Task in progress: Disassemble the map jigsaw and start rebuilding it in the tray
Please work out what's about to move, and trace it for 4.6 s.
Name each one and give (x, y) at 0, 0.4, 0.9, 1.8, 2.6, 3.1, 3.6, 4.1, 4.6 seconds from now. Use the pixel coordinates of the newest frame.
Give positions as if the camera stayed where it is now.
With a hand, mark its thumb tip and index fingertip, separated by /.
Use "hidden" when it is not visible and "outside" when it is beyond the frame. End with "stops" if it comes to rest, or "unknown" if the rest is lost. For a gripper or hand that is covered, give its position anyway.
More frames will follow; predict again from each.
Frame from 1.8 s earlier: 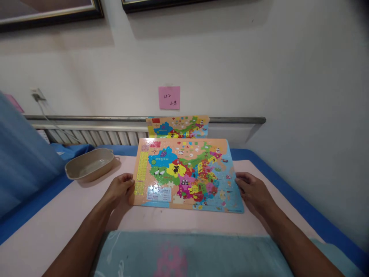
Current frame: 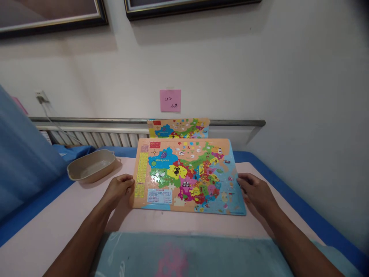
wooden puzzle tray with orange and blue border: (187, 175) (185, 175) (184, 171) (187, 205) (185, 196) (186, 169) (189, 174) (184, 186) (182, 175)
map jigsaw puzzle: (187, 174) (185, 174) (185, 170) hidden hidden (198, 229) stops
left hand: (136, 180)/(134, 182) (135, 180)/(133, 181) (136, 175)/(131, 179) (143, 189)/(144, 181) (135, 184)/(136, 172) (131, 169)/(131, 162) (133, 164)/(129, 170) (138, 177)/(135, 182) (131, 170)/(134, 173)
right hand: (237, 178)/(237, 178) (237, 178)/(236, 178) (236, 175)/(234, 175) (233, 197)/(226, 190) (245, 180)/(237, 179) (257, 164)/(250, 159) (248, 157)/(245, 160) (234, 176)/(230, 179) (241, 176)/(233, 173)

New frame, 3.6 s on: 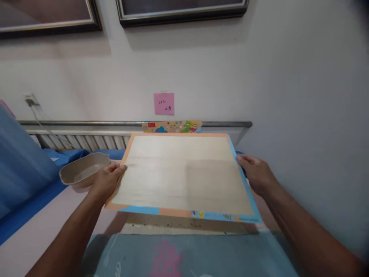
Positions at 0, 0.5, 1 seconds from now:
wooden puzzle tray with orange and blue border: (182, 174) (177, 186) (176, 176)
left hand: (127, 166)/(123, 172) (133, 179)/(129, 185) (125, 173)/(129, 175)
right hand: (235, 156)/(233, 160) (223, 175)/(220, 177) (229, 175)/(223, 172)

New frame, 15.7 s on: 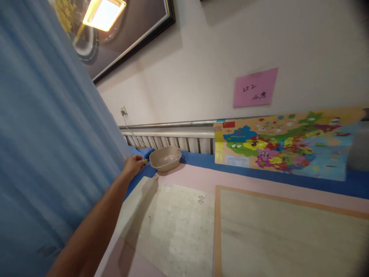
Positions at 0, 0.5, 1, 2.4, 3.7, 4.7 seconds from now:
map jigsaw puzzle: (170, 223) (170, 223) (170, 223) (166, 222) (168, 219) (168, 213)

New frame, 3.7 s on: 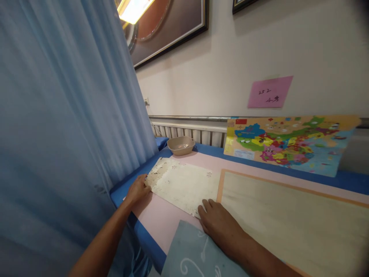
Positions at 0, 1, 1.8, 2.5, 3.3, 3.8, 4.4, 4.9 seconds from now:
map jigsaw puzzle: (183, 185) (183, 182) (181, 188) (180, 185) (181, 183) (172, 179) (188, 178) (184, 183)
left hand: (146, 186)/(148, 175) (150, 183)/(156, 177) (147, 191)/(149, 191) (176, 210)/(178, 199) (179, 200)/(186, 193) (182, 183)/(182, 187) (190, 147)/(185, 149) (185, 153)/(189, 162)
right hand: (206, 217)/(203, 218) (198, 208)/(196, 207) (202, 217)/(196, 218) (198, 214)/(197, 217) (200, 207)/(196, 208) (198, 183)/(198, 187) (202, 150)/(205, 153) (180, 174)/(181, 174)

